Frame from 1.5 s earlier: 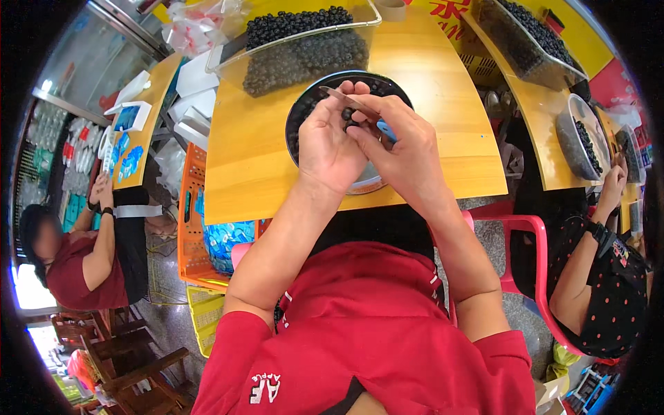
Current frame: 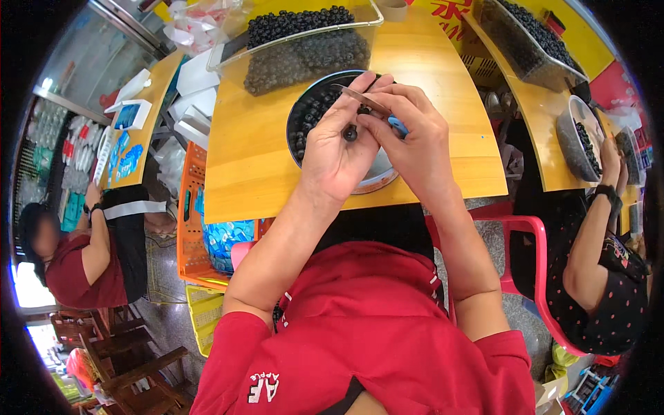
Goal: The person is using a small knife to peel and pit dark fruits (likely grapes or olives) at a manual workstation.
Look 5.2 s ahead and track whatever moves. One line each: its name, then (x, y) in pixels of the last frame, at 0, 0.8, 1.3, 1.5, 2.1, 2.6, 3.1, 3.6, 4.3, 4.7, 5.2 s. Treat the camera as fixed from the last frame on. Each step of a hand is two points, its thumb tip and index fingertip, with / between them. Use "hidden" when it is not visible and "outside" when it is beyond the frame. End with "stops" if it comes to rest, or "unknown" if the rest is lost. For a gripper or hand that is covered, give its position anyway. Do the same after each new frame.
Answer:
small knife with blue handle: (386, 115) (425, 98) (423, 100) (423, 101) (417, 108) (400, 103) (390, 109) (385, 115) (387, 114) (383, 110) (411, 101)
small dark round fruit-like piece: (364, 110) (392, 104) (385, 105) (387, 109) (377, 116) (369, 111) (361, 110) (354, 118) (354, 114) (353, 115) hidden
left hand: (351, 93)/(371, 76) (357, 105)/(367, 85) (379, 110)/(388, 100) (381, 116)/(387, 107) (370, 122)/(381, 111) (362, 116)/(374, 107) (349, 117)/(359, 103) (349, 120)/(356, 111) (349, 119)/(354, 107) (345, 120)/(352, 110) (342, 160)/(344, 151)
right hand: (371, 119)/(374, 100) (401, 94)/(397, 83) (400, 96)/(396, 80) (398, 98)/(395, 80) (393, 111)/(383, 95) (404, 100)/(384, 98) (395, 104)/(375, 101) (391, 111)/(370, 106) (393, 109)/(371, 107) (387, 104)/(368, 109) (415, 88)/(387, 87)

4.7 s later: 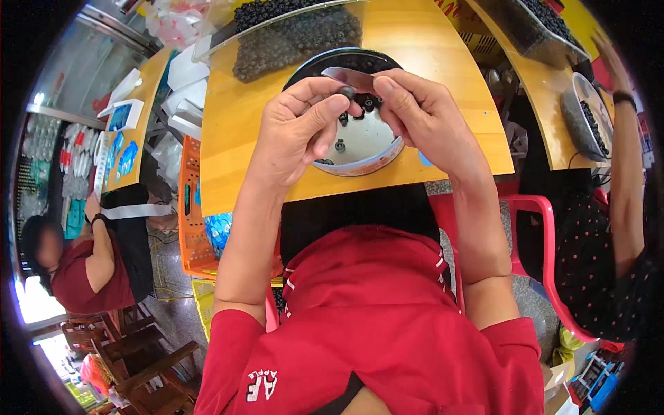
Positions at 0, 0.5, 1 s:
small knife with blue handle: (378, 86) (408, 75) (419, 75)
left hand: (338, 98)/(344, 88) (339, 141)/(341, 132) (366, 124)/(364, 115)
right hand: (382, 79)/(362, 87) (410, 61)/(381, 62) (398, 69)/(386, 67)

